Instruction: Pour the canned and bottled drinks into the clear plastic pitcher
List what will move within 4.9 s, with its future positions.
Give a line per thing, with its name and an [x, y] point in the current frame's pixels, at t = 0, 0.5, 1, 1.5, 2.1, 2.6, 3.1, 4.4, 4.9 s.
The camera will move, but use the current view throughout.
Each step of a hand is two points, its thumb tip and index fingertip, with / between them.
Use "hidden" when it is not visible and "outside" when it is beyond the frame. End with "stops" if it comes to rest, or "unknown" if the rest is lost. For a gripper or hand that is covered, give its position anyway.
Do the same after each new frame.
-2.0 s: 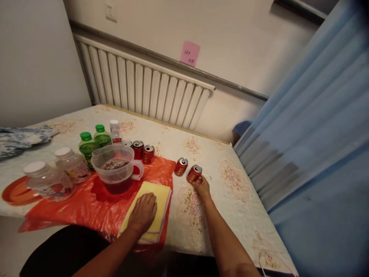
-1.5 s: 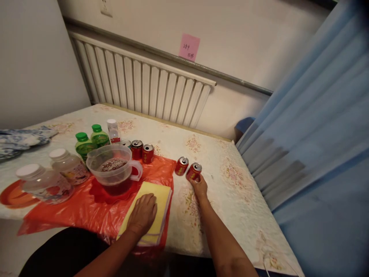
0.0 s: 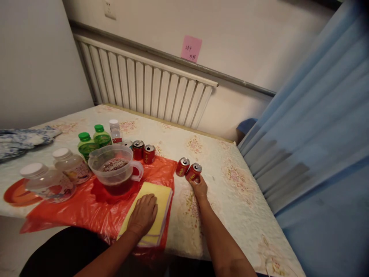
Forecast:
red can with yellow lettering: [149, 154] [149, 154] [149, 154] [149, 154] [149, 154] [149, 154] [149, 154] [167, 192] [154, 216]
left hand: [155, 204]/[158, 200] [155, 204]/[157, 201] [155, 204]/[158, 200] [155, 204]/[158, 200] [155, 204]/[157, 201] [154, 204]/[157, 201] [152, 206]/[156, 202] [149, 211]/[152, 199] [150, 234]/[148, 205]
right hand: [191, 180]/[196, 174] [190, 180]/[194, 175] [189, 179]/[194, 176] [190, 179]/[194, 175] [190, 179]/[195, 174] [194, 190]/[195, 186] [151, 162]/[156, 152] [165, 197]/[172, 177] [151, 229]/[155, 198]

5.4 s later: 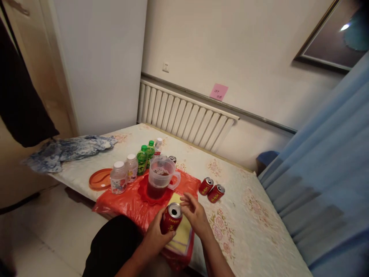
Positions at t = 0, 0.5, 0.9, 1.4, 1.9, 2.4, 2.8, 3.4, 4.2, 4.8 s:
clear plastic pitcher: [160, 178] [160, 178] [158, 177] [176, 176] [209, 214] [223, 240] stops
red can with yellow lettering: [171, 218] [162, 216] [159, 215] [159, 214] [172, 219] [179, 223] [181, 225] stops
left hand: [171, 231]/[169, 208] [162, 228]/[158, 207] [159, 226]/[156, 206] [157, 227]/[154, 206] [172, 235]/[168, 209] [179, 240]/[177, 212] [181, 242]/[179, 214] stops
right hand: [182, 208]/[183, 194] [178, 173]/[174, 180] [174, 171]/[176, 179] [195, 163]/[197, 173] [231, 193]/[241, 211] [241, 216]/[257, 235] [240, 220]/[258, 237] [238, 222]/[257, 237] [234, 220]/[253, 233] [232, 219]/[251, 232]

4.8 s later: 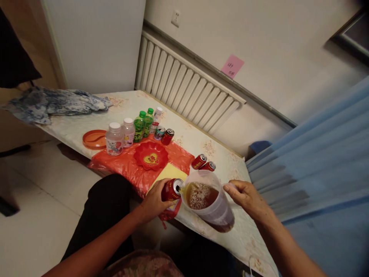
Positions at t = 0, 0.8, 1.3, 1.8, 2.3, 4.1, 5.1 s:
clear plastic pitcher: [208, 202] [206, 200] [206, 200] [206, 200] [206, 200] [183, 154] [157, 144]
red can with yellow lettering: [172, 190] [171, 190] [171, 190] [170, 191] [170, 192] [160, 187] [158, 181]
left hand: [173, 200]/[172, 180] [172, 199]/[171, 180] [171, 200]/[171, 180] [171, 201]/[171, 181] [170, 202]/[171, 181] [158, 198]/[158, 178] [158, 192]/[157, 173]
right hand: [223, 186]/[236, 197] [220, 185]/[235, 195] [220, 185]/[234, 195] [219, 185]/[234, 195] [219, 186]/[233, 195] [205, 148]/[208, 158] unknown

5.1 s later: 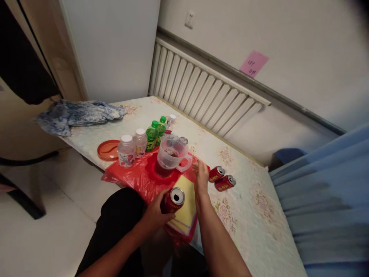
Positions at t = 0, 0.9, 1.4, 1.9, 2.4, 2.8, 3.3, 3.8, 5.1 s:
red can with yellow lettering: [172, 201] [210, 223] [237, 222] [242, 202] [237, 192] stops
left hand: [172, 214]/[170, 190] [204, 235]/[208, 210] [194, 200]/[194, 191] [192, 199]/[193, 190] stops

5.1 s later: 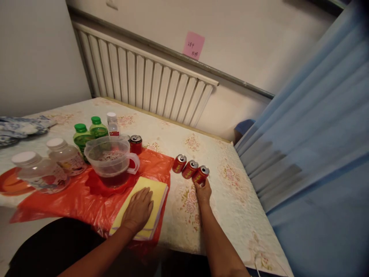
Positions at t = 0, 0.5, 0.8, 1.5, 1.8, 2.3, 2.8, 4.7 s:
red can with black top band: [135, 145] [135, 145] [135, 145] [135, 145] [135, 145] [135, 145] [135, 145] [143, 141]
left hand: [152, 201]/[153, 193] [152, 201]/[154, 193] [151, 201]/[153, 192] [152, 201]/[153, 192] [152, 201]/[153, 192] [152, 200]/[152, 192] [150, 201]/[152, 193] [141, 199]/[148, 195]
right hand: [196, 181]/[201, 177] [196, 181]/[201, 176] [196, 181]/[201, 176] [196, 182]/[200, 177] [196, 182]/[201, 177] [197, 185]/[204, 178] [197, 194]/[202, 187] [136, 144]/[142, 135]

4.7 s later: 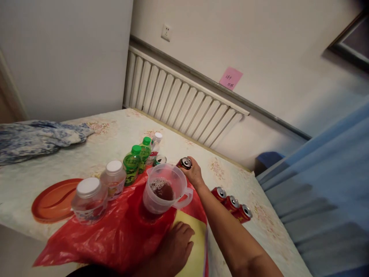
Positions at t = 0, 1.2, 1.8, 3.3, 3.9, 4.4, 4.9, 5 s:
clear plastic pitcher: [163, 192] [163, 192] [163, 192] [240, 216] [254, 267] [249, 267] stops
red can with black top band: [184, 165] [199, 241] [194, 239] [196, 230] [198, 226] stops
left hand: [190, 244]/[196, 239] [194, 258]/[201, 226] [189, 263]/[196, 228] [191, 252]/[195, 219] [194, 243]/[197, 215] stops
right hand: [180, 168]/[185, 158] [211, 233]/[204, 224] [211, 208]/[206, 201] [277, 200]/[290, 220] [286, 251]/[303, 273] [275, 251]/[293, 269] [268, 247]/[283, 262] [268, 247]/[283, 263]

